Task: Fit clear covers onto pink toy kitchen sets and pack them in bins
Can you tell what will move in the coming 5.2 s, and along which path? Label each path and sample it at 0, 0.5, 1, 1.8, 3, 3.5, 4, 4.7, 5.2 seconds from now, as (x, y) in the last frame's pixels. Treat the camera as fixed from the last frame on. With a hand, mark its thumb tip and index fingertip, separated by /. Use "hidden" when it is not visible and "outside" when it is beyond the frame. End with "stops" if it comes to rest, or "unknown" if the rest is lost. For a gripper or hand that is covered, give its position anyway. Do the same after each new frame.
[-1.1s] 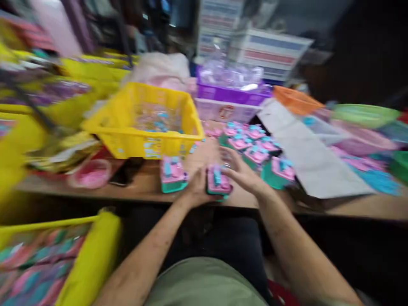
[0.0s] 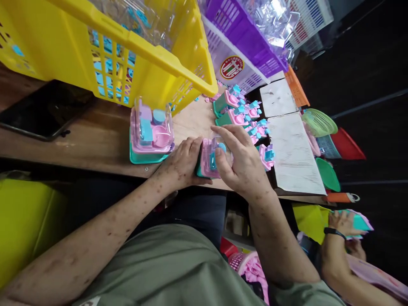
pink and teal toy kitchen set: (211, 160) (210, 159) (212, 160) (192, 145) (180, 137) stops
pink and teal toy kitchen set: (266, 156) (266, 156) (266, 156) (270, 156) hidden hidden (224, 167) stops
clear plastic cover: (219, 156) (219, 157) (219, 156) (179, 129) (184, 127) stops
left hand: (207, 181)/(207, 138) (210, 182)/(207, 141) (209, 182)/(207, 141) (204, 158)/(230, 131) unknown
right hand: (216, 149)/(207, 128) (217, 151)/(208, 132) (217, 149)/(208, 132) (256, 154)/(262, 145) outside outside unknown

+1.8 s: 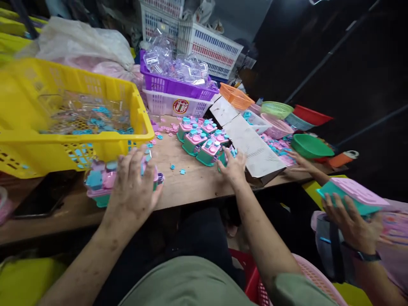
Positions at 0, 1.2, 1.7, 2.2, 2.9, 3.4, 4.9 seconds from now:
pink and teal toy kitchen set: (229, 156) hidden hidden (194, 181) (187, 180) stops
right hand: (218, 160)/(221, 151) (178, 65)/(178, 54) (151, 65)/(158, 62) unknown

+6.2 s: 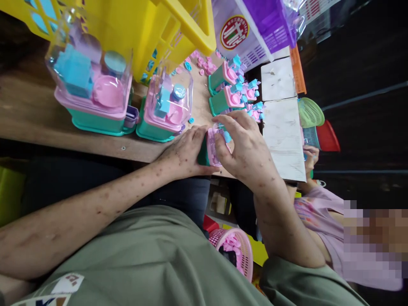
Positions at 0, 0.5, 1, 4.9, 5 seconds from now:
pink and teal toy kitchen set: (213, 148) (213, 147) (225, 151) (194, 120) (194, 120)
pink and teal toy kitchen set: (249, 114) (249, 114) (249, 114) (236, 149) (235, 150)
clear plastic cover: (222, 143) (220, 143) (232, 146) (203, 110) (203, 110)
left hand: (216, 170)/(215, 131) (215, 169)/(214, 131) (216, 165)/(233, 134) (211, 159)/(229, 134) (210, 165)/(227, 131)
right hand: (216, 135)/(208, 121) (217, 136)/(212, 122) (235, 136)/(238, 116) outside outside

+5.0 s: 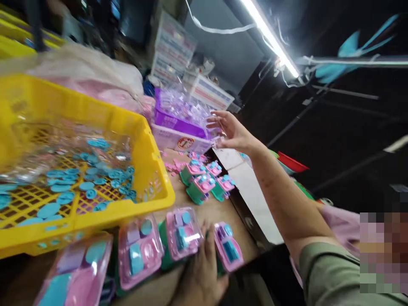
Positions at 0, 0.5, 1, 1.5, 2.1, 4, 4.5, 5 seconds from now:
pink and teal toy kitchen set: (226, 248) (223, 249) (226, 254) (224, 252) (224, 252) (214, 244) stops
clear plastic cover: (215, 129) (249, 254) (236, 254) (231, 250) (229, 249) (219, 237) stops
left hand: (215, 265)/(212, 227) (225, 277)/(210, 225) (235, 282)/(214, 227) (232, 275)/(215, 229) (231, 275)/(214, 230) unknown
right hand: (215, 150)/(209, 115) (257, 304)/(234, 229) (231, 282)/(219, 231) (228, 251)/(215, 230) (224, 253)/(213, 230) (203, 143)/(199, 145) (167, 114)/(171, 114) (204, 118)/(202, 107)

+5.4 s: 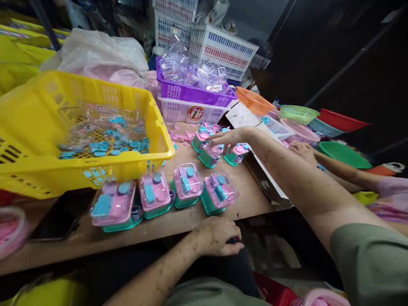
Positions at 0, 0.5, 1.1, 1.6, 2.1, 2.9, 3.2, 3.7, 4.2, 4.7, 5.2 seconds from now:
pink and teal toy kitchen set: (217, 194) (211, 180) (200, 166) stops
pink and teal toy kitchen set: (211, 154) (233, 164) (227, 200) (233, 204) (234, 204) (235, 206) (234, 205) (234, 203) (232, 205) stops
clear plastic cover: (222, 187) (212, 172) (201, 158) stops
clear plastic cover: (217, 146) (256, 165) (282, 204) (245, 206) (248, 199) (231, 206) (232, 202) (231, 203) stops
left hand: (242, 250)/(240, 240) (238, 208)/(224, 177) (235, 219)/(223, 180) (235, 226)/(225, 186) (237, 228)/(226, 188) (237, 227)/(226, 187) (237, 225)/(225, 188) stops
right hand: (207, 149)/(204, 145) (245, 165)/(240, 163) (278, 205)/(247, 183) (243, 223)/(230, 188) (252, 219)/(242, 167) (237, 220)/(218, 198) (227, 199)/(226, 178) (227, 199)/(221, 180) (228, 200)/(220, 184) (229, 204)/(219, 186) (228, 203)/(218, 189)

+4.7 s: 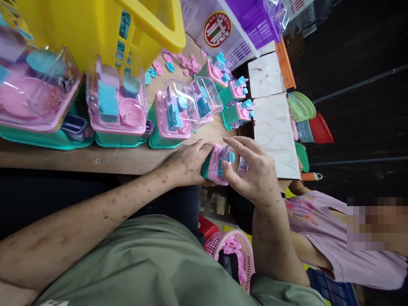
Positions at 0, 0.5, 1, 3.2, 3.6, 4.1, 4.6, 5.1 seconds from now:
pink and teal toy kitchen set: (218, 165) (218, 165) (216, 159) (218, 118) stops
pink and teal toy kitchen set: (238, 114) (238, 114) (238, 114) (226, 164) (222, 162) (219, 158) (223, 157) (226, 160)
clear plastic cover: (232, 162) (229, 163) (228, 156) (226, 112) stops
clear plastic cover: hidden hidden hidden outside (251, 160) (246, 159) (244, 157) (234, 162)
left hand: (213, 182)/(218, 148) (212, 183)/(216, 148) (211, 176)/(217, 132) (209, 157)/(226, 140) (217, 173)/(228, 138) (217, 175)/(226, 139) (218, 175)/(225, 137) (216, 172)/(223, 137)
right hand: (222, 162)/(219, 139) (220, 161)/(215, 141) (240, 153)/(237, 132) outside (265, 169)/(256, 152) (256, 153)/(253, 144) (242, 153)/(253, 142) (231, 156)/(242, 145)

